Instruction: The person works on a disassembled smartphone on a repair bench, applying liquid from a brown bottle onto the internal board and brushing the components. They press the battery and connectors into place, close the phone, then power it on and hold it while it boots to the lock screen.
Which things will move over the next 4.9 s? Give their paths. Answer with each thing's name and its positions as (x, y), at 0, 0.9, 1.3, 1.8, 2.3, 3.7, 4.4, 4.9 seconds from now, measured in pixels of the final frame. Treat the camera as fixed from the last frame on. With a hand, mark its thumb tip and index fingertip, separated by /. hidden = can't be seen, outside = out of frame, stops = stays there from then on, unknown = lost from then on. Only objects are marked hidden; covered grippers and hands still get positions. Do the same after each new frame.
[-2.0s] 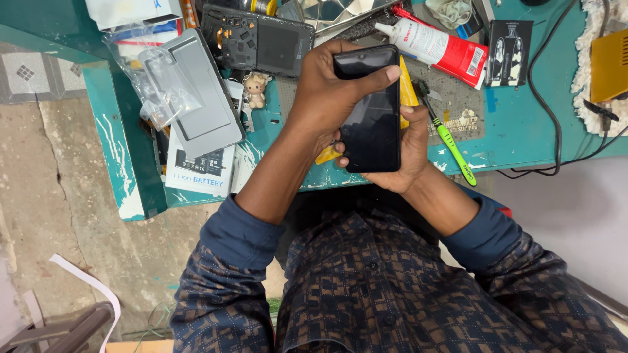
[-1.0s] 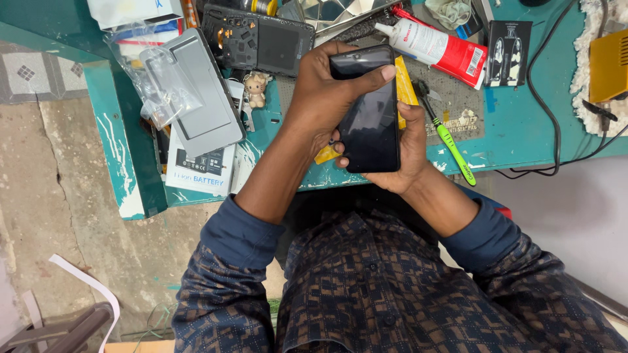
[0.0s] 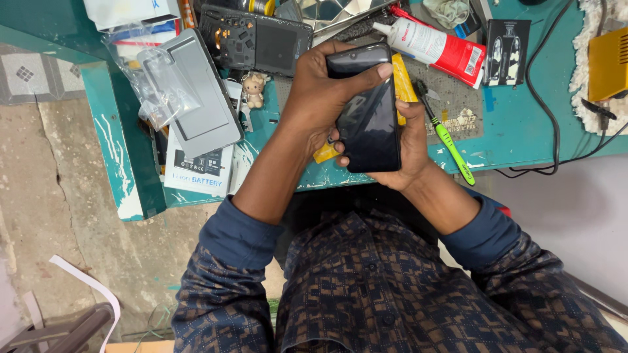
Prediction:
black Redmi smartphone: (367, 108) (373, 109) (373, 113) (373, 114) (374, 114) (372, 114) (361, 93) (354, 108)
left hand: (385, 71)/(368, 58) (327, 51)/(374, 70) (328, 53)/(375, 74) (328, 57)/(370, 88) (331, 56)/(367, 89) (327, 53)/(370, 81) (310, 35)/(365, 53) (366, 55)/(361, 56)
right hand: (405, 96)/(342, 109) (418, 97)/(346, 105) (416, 100)/(345, 109) (421, 102)/(347, 113) (422, 102)/(349, 115) (417, 101)/(345, 113) (407, 92)/(348, 91) (396, 110)/(349, 109)

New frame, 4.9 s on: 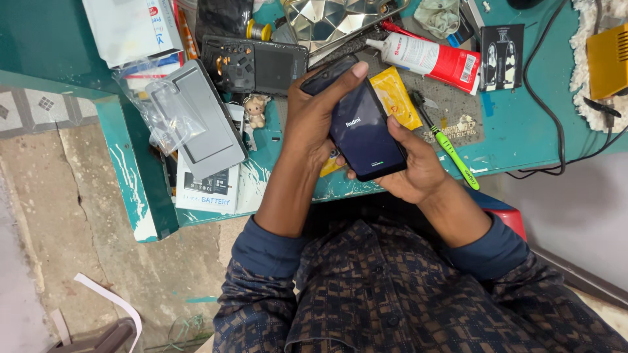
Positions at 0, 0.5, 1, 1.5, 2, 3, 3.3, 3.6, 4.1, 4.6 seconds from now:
black Redmi smartphone: (354, 120) (368, 107) (364, 111) (366, 116) (379, 170) (356, 131) (360, 139) (361, 144) (361, 144) (352, 145)
left hand: (362, 69)/(358, 69) (305, 68)/(363, 69) (311, 75)/(353, 83) (311, 74)/(355, 81) (311, 117)/(381, 133) (291, 89)/(364, 76) (300, 97)/(359, 87) (304, 98)/(362, 93) (305, 97)/(362, 96) (291, 105)/(366, 98)
right hand: (396, 119)/(350, 120) (411, 106)/(352, 108) (407, 111)/(349, 110) (407, 113)/(350, 116) (434, 168)/(357, 171) (440, 134)/(427, 153) (434, 132)/(418, 155) (438, 135)/(421, 158) (435, 128)/(413, 157) (396, 121)/(396, 148)

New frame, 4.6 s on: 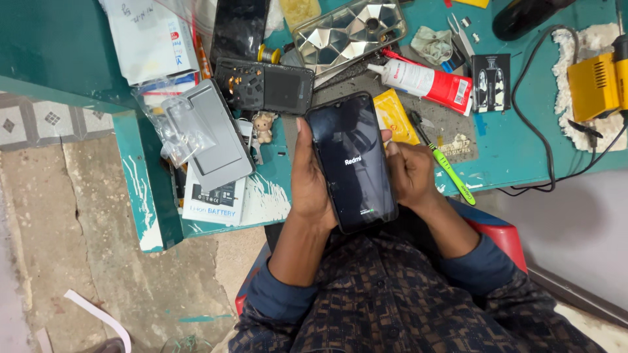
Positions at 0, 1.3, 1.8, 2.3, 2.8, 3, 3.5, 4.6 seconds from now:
left hand: (296, 123)/(367, 118) (295, 124)/(355, 117) (291, 124)/(353, 115) (291, 125)/(352, 117) (293, 124)/(352, 115) (295, 123)/(353, 117) stops
right hand: (395, 140)/(394, 166) (412, 179)/(378, 198) (409, 176)/(378, 197) (406, 178)/(375, 197) (408, 176)/(377, 196) (409, 177)/(378, 196) (409, 177)/(381, 200) (410, 177)/(378, 195)

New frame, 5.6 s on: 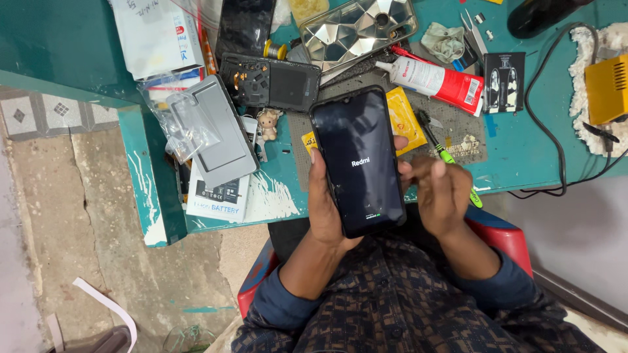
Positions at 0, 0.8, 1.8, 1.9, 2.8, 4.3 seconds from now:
black Redmi smartphone: (359, 162) (391, 188) (368, 176) (365, 173) (366, 175) (377, 187)
green and black toothbrush: (447, 158) hidden hidden hidden (463, 143) (527, 101)
left hand: (308, 149)/(379, 130) (345, 168)/(414, 175) (320, 155)/(393, 145) (316, 153)/(392, 145) (319, 156)/(392, 145) (333, 164)/(400, 159)
right hand: (434, 163)/(404, 171) (372, 135)/(377, 119) (461, 99)/(455, 117) (445, 126)/(439, 141) (450, 138)/(450, 126) (480, 103)/(485, 93)

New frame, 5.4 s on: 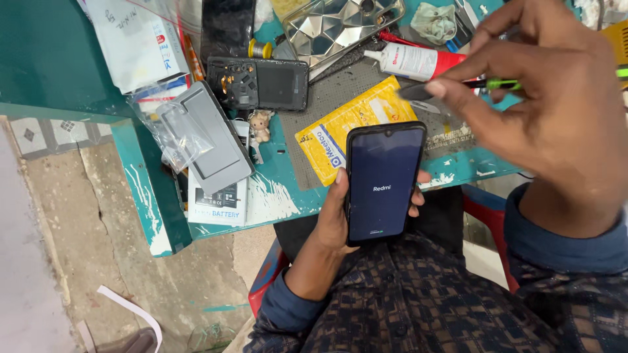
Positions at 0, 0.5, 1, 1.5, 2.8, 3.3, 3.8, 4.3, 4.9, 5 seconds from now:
black Redmi smartphone: (383, 185) (384, 183) (375, 178) (373, 179) (370, 186) (375, 189) (374, 189) (359, 183) (369, 184) (365, 182)
green and black toothbrush: (510, 84) (466, 103) (521, 90) (499, 100) (523, 96) (486, 119) (479, 124) (488, 116) (492, 112) (517, 101)
left hand: (338, 167)/(405, 156) (342, 165)/(408, 160) (329, 157)/(398, 150) (329, 161)/(397, 151) (322, 169)/(396, 156) (329, 173)/(400, 161) (326, 174)/(398, 158) (309, 172)/(385, 155) (323, 170)/(392, 150) (319, 168)/(390, 149)
right hand: (431, 107)/(449, 86) (397, 125)/(415, 103) (437, 113)/(453, 95) (405, 120)/(425, 102) (459, 106)/(476, 88) (413, 139)/(427, 119) (404, 151)/(419, 132) (413, 139)/(427, 122) (409, 131)/(424, 112) (437, 115)/(454, 97)

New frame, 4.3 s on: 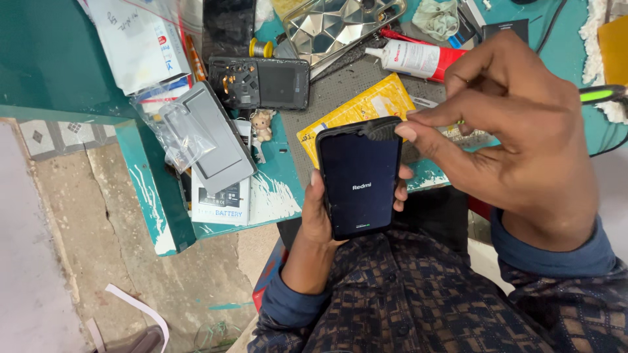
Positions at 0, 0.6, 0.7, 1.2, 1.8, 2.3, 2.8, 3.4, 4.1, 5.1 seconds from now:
black Redmi smartphone: (361, 181) (371, 182) (367, 180) (368, 181) (372, 189) (368, 189) (381, 187) (380, 188) (372, 184) (376, 183)
green and black toothbrush: (491, 113) (494, 108) (520, 96) (512, 102) (494, 107) (498, 109) (479, 112) (475, 117) (528, 103) (487, 105)
left hand: (310, 171)/(387, 153) (325, 169)/(395, 148) (321, 167)/(393, 147) (321, 168)/(394, 150) (325, 174)/(397, 159) (326, 174)/(398, 157) (333, 168)/(403, 161) (335, 172)/(401, 166) (329, 169)/(396, 154) (333, 165)/(402, 155)
right hand: (415, 137)/(429, 119) (411, 128)/(426, 109) (439, 112)/(456, 93) (420, 113)/(439, 93) (412, 138)/(420, 116) (404, 139)/(417, 114) (400, 139)/(414, 116) (411, 145)/(426, 124) (451, 119)/(464, 104) (411, 123)/(423, 107)

